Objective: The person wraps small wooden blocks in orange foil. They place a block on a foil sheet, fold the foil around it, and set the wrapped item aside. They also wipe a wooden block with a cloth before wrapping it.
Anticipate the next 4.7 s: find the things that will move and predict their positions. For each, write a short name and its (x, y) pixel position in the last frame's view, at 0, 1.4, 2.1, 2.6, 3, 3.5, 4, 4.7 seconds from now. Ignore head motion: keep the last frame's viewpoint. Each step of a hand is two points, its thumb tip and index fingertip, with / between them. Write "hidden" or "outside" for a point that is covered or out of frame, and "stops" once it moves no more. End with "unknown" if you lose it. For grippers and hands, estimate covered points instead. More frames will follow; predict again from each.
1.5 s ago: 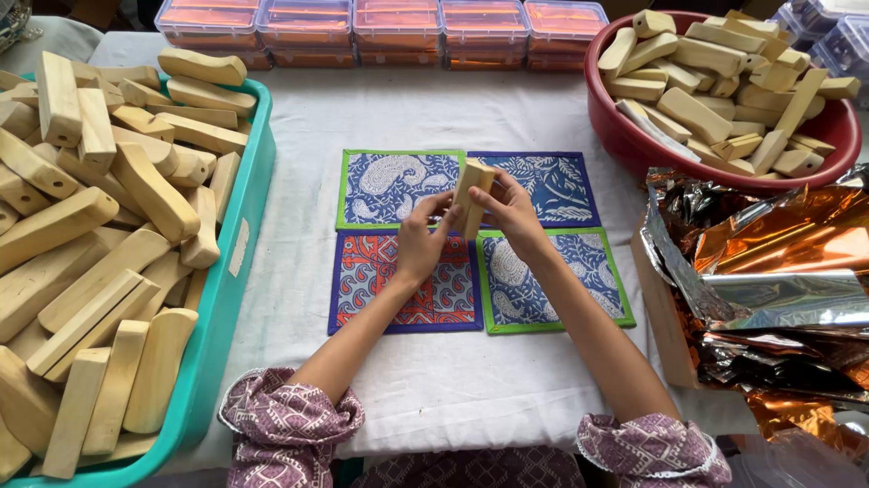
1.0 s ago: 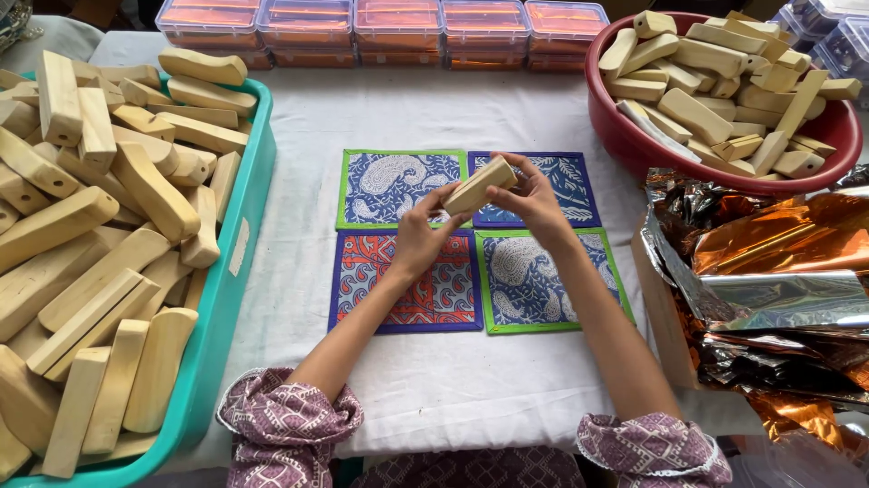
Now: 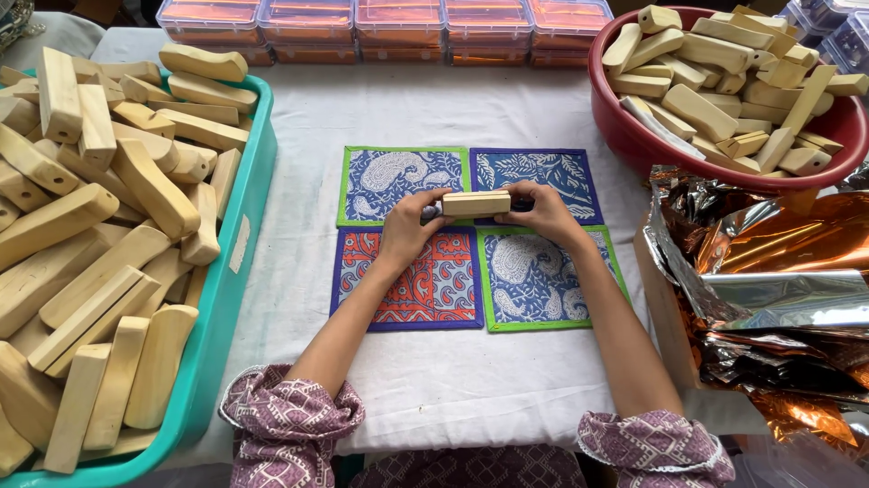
orange and silver foil sheet: (785, 255) (785, 255) (785, 255) (785, 255) (785, 255) (785, 255) (780, 252) (688, 119)
left hand: (451, 221)/(450, 191) (452, 214)/(448, 187) (452, 206)/(441, 186) (456, 205)/(446, 190) (458, 207)/(448, 193) (459, 208)/(447, 192) (458, 208)/(446, 193) (454, 202)/(435, 175)
right hand: (496, 222)/(495, 195) (496, 222)/(496, 191) (564, 150)/(595, 100) (745, 215)/(806, 202) (762, 222)/(779, 199) (737, 209)/(761, 201) (805, 183)/(820, 186) (702, 66)/(754, 13)

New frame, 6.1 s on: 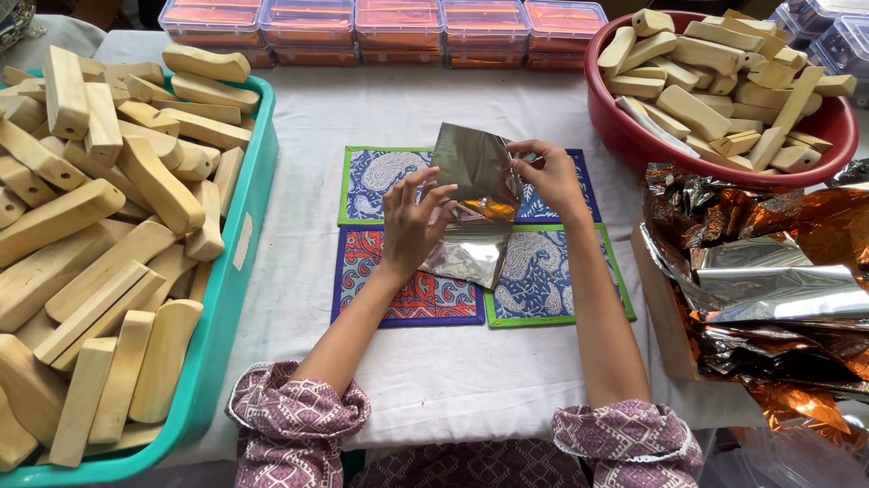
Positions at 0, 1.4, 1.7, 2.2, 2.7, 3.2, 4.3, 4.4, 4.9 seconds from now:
pale wooden block: hidden (499, 196) (512, 186) (517, 148) (469, 231) (471, 226) (472, 236) (471, 237) (467, 245)
orange and silver foil sheet: (470, 206) (448, 216) (456, 211) (465, 216) stops
left hand: (454, 205)/(451, 186) (420, 200)/(405, 187) (424, 214)/(433, 205) (448, 210)/(441, 204) (431, 192)/(431, 191) (472, 237)/(468, 217) (463, 256)/(464, 219) (466, 261)/(466, 214) (459, 268)/(456, 228)
right hand: (511, 163)/(508, 147) (498, 218)/(491, 169) (523, 209)/(519, 177) (529, 179)/(531, 140) (489, 247)/(479, 215) (485, 250)/(479, 214) (489, 260)/(483, 224) (489, 259)/(483, 223) (486, 266)/(477, 228)

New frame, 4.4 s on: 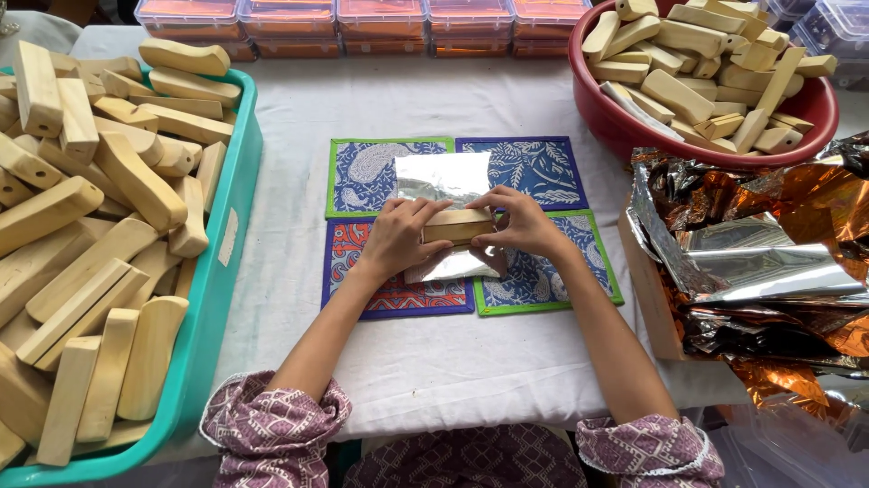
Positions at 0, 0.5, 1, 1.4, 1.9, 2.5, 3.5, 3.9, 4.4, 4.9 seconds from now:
left hand: (453, 249)/(451, 202) (446, 255)/(442, 215) (452, 256)/(443, 215) (460, 283)/(451, 263) (460, 269)/(446, 247) (443, 252)/(439, 212) (463, 280)/(458, 256) (461, 255)/(449, 248) (449, 243)/(442, 215) (451, 248)/(438, 237)
right hand: (476, 246)/(469, 210) (472, 253)/(463, 215) (473, 251)/(463, 219) (475, 247)/(469, 216) (475, 258)/(467, 224) (476, 250)/(466, 219) (475, 250)/(465, 216) (473, 251)/(464, 217) (471, 249)/(464, 214) (475, 247)/(475, 228)

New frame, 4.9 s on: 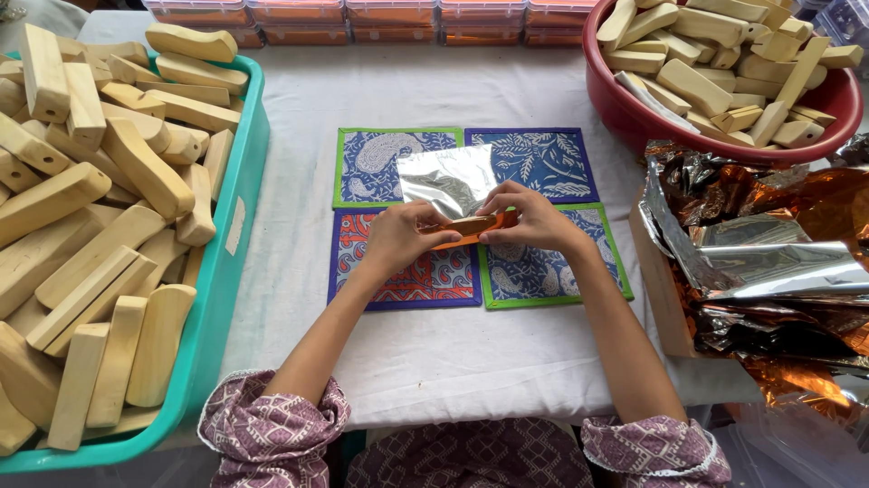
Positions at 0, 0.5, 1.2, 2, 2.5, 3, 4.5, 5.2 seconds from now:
orange and silver foil sheet: (451, 194) (454, 192) (456, 200) (459, 201) (457, 209) (456, 209) (462, 227) (465, 221)
left hand: (456, 241)/(443, 230) (460, 246)/(458, 220) (457, 236)/(457, 218) (451, 246)/(448, 209) (453, 252)/(446, 216) (457, 247)/(444, 221) (447, 225)/(428, 164) (445, 235)/(446, 218)
right hand: (480, 241)/(481, 221) (478, 238)/(482, 220) (480, 246)/(476, 221) (472, 237)/(480, 213) (478, 237)/(479, 199) (477, 251)/(472, 218) (479, 229)/(493, 157) (482, 230)/(476, 208)

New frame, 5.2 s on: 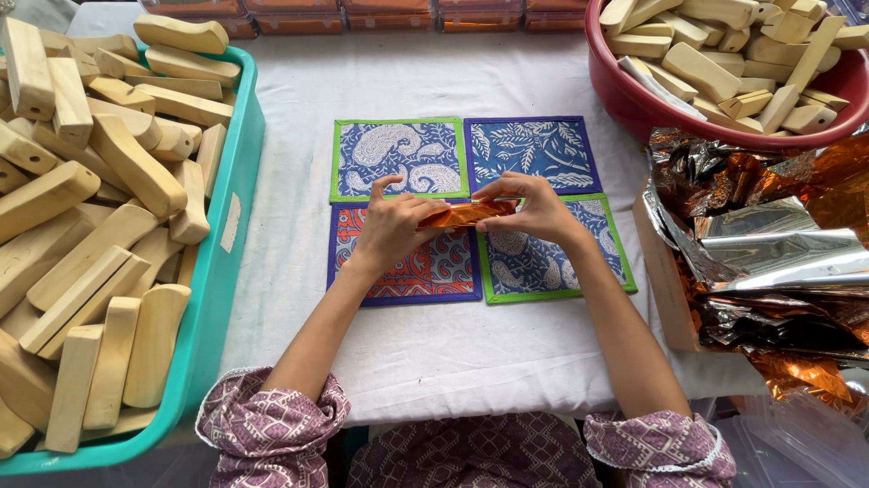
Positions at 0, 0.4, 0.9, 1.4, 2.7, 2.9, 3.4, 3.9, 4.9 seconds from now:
left hand: (445, 229)/(445, 212) (449, 222)/(445, 214) (458, 226)/(456, 194) (453, 233)/(457, 203) (455, 229)/(451, 203) (457, 230)/(452, 203) (461, 240)/(461, 206) (465, 236)/(437, 195) (461, 235)/(452, 201)
right hand: (482, 223)/(476, 201) (490, 211)/(488, 197) (485, 210)/(486, 204) (484, 205)/(485, 200) (474, 229)/(469, 193) (475, 231)/(469, 199) (479, 232)/(474, 207) (480, 226)/(482, 208) (472, 236)/(463, 202)

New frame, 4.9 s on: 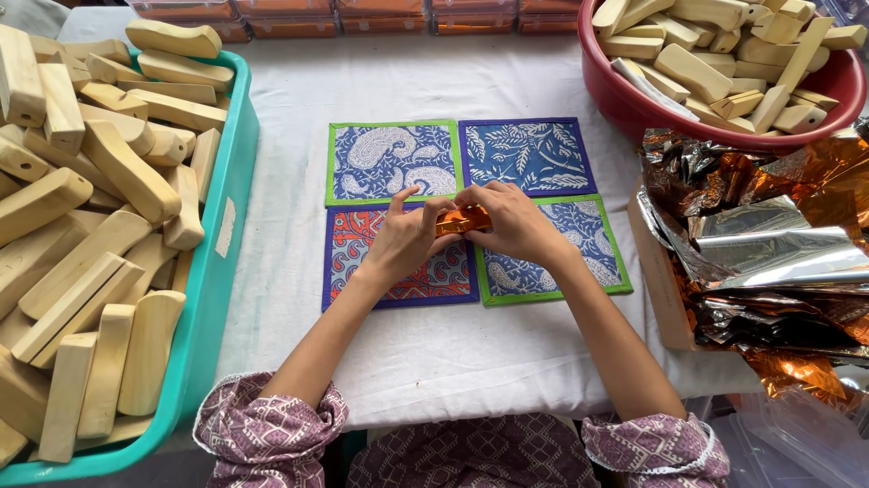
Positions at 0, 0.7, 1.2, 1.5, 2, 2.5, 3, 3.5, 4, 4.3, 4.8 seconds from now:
orange and silver foil sheet: (462, 220) (462, 224) (474, 162) (456, 75) (435, 42) (421, 107) (419, 160) (413, 171) (420, 140) (429, 64) (442, 83)
left hand: (457, 236)/(447, 202) (461, 241)/(452, 205) (470, 229)/(444, 185) (471, 235)/(451, 190) (471, 236)/(460, 196) (449, 205)/(435, 175) (424, 189)/(414, 165) (418, 190)/(412, 175) (422, 193)/(394, 168) (418, 193)/(400, 172) (420, 197)/(406, 177)
right hand: (468, 237)/(458, 203) (470, 243)/(461, 207) (491, 176)/(488, 147) (477, 82)/(473, 48) (450, 46)/(443, 15) (437, 113)/(440, 82) (427, 175)/(426, 144) (427, 192)/(419, 168) (437, 159)/(426, 130) (440, 87)/(438, 55) (446, 96)/(441, 69)

